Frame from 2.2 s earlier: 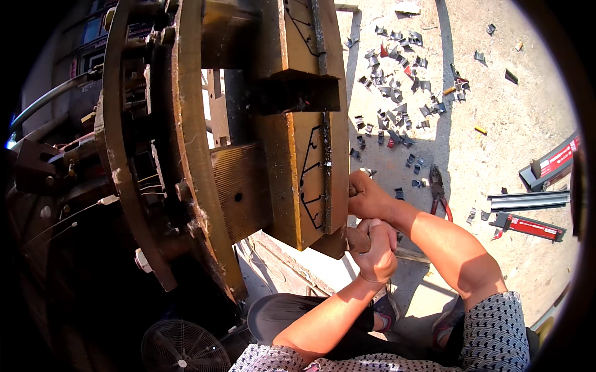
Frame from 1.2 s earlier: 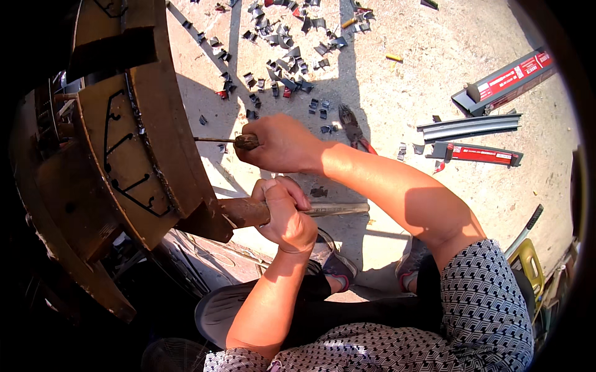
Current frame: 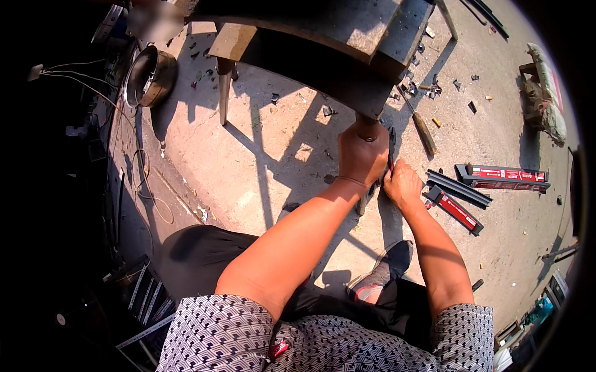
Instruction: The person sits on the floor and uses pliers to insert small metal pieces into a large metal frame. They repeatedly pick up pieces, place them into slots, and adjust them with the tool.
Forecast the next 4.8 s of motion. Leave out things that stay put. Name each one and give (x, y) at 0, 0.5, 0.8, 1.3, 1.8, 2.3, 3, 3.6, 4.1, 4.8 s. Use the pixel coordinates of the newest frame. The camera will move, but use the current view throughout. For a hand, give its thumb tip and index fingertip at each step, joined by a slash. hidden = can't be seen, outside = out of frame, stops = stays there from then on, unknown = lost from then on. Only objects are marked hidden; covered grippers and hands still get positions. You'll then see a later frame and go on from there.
red-handled pliers: (390, 156) hidden hidden hidden (417, 124) hidden hidden hidden (359, 88) (339, 81)
left hand: (382, 131)/(377, 139) (392, 128)/(388, 132) (396, 128)/(393, 134) (395, 129)/(392, 129) (393, 126)/(390, 132) (392, 129)/(390, 129) (409, 130)/(402, 138) (390, 129)/(387, 135) (358, 130)/(356, 150) (358, 135)/(358, 155)
right hand: (392, 172)/(399, 168) (393, 161)/(397, 167) (397, 160)/(402, 156) (401, 146)/(396, 133) (410, 145)/(409, 127) (401, 151)/(403, 147) (416, 130)/(419, 137) (380, 117)/(388, 120) (367, 113)/(377, 109) (358, 98)/(368, 82)

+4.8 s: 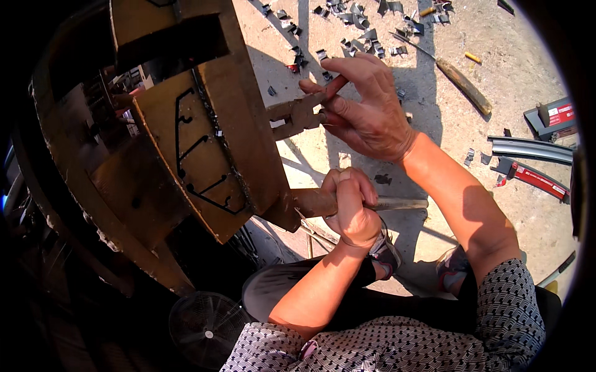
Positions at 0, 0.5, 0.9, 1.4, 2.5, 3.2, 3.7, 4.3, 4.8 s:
red-handled pliers: (303, 112) (290, 127) (274, 122) (307, 95) hidden hidden hidden (324, 83) (322, 127)
left hand: (347, 175)/(356, 197) (347, 176)/(354, 201) (348, 181)/(354, 203) (354, 177)/(360, 199) (358, 175)/(368, 200) (356, 174)/(370, 198) (360, 173)/(372, 199) (358, 174)/(370, 201) (357, 176)/(364, 196)
right hand: (335, 116)/(324, 101) (312, 128)/(301, 105) (300, 119)/(288, 91) (299, 108)/(275, 88) (290, 105)/(270, 77) (285, 112)/(274, 93) (292, 119)/(294, 108) (294, 107)/(297, 100) (311, 135)/(302, 121)

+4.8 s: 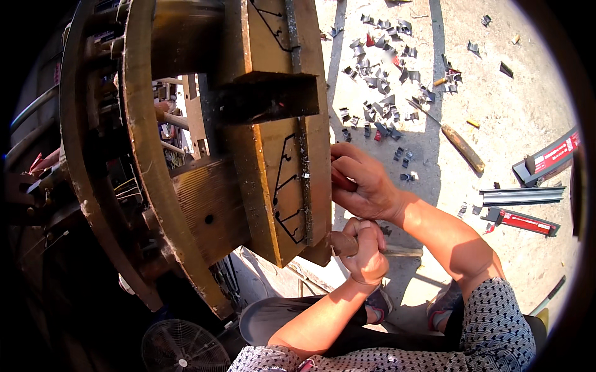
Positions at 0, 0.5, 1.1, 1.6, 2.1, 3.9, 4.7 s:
red-handled pliers: (340, 179) (337, 151) (317, 153) (365, 144) (396, 156) (392, 190) (392, 190)
left hand: (368, 224)/(372, 242) (367, 223)/(367, 242) (367, 225)/(370, 245) (377, 222)/(376, 235) (382, 210)/(380, 228) (383, 205)/(383, 220) (372, 204)/(376, 221)
right hand: (334, 185)/(329, 172) (331, 151)/(328, 144) (327, 142)/(322, 135) (381, 151)/(380, 146) (423, 162)/(420, 149) unknown

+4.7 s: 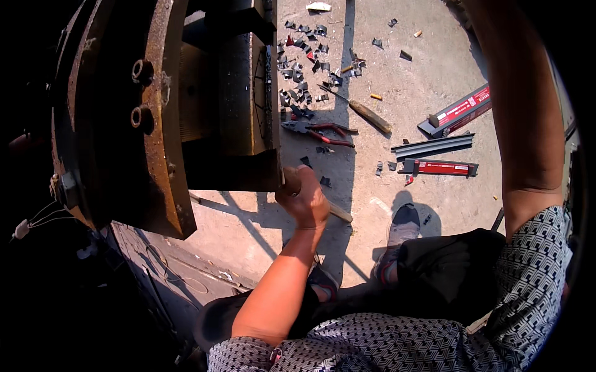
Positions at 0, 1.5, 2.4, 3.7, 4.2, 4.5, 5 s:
left hand: (297, 169)/(304, 184) (303, 180)/(308, 193) (301, 189)/(301, 194) (308, 175)/(305, 184) (312, 180)/(313, 188) (311, 184)/(313, 192) (309, 180)/(306, 193)

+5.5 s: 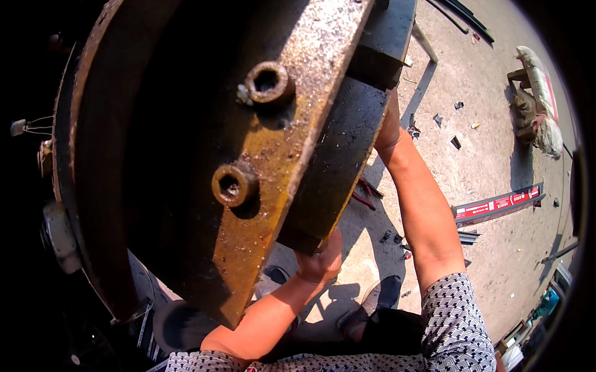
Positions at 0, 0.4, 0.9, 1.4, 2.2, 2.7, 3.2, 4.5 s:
left hand: (334, 232)/(321, 225) (320, 232)/(323, 239) (326, 227)/(327, 235) (324, 230)/(327, 236) (302, 232)/(307, 228) (297, 236)/(311, 228) (281, 235)/(302, 223) (317, 229)/(316, 237)
right hand: (333, 114)/(337, 99) (314, 151)/(313, 142) (301, 168)/(306, 158) (303, 167)/(306, 160) (289, 180)/(293, 156) (283, 193)/(294, 154) (291, 185)/(289, 168) (294, 171)/(293, 160)

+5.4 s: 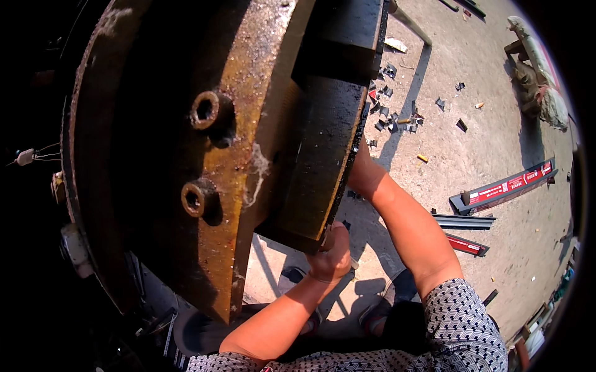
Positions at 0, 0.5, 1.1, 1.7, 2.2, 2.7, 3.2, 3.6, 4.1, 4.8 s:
left hand: (327, 227)/(327, 235) (331, 228)/(330, 230) (308, 237)/(322, 230) (311, 232)/(318, 228) (314, 232)/(324, 228) (330, 230)/(334, 232) (320, 233)/(335, 225) (332, 226)/(334, 236) (324, 222)/(323, 236) (330, 225)/(334, 235)
right hand: (305, 153)/(306, 141) (301, 145)/(302, 128) (303, 145)/(300, 123) (309, 135)/(312, 124) (322, 123)/(328, 111) (310, 147)/(311, 142) (311, 130)/(313, 108) (334, 135)/(343, 134) (327, 152)/(335, 146) (306, 171)/(304, 160)

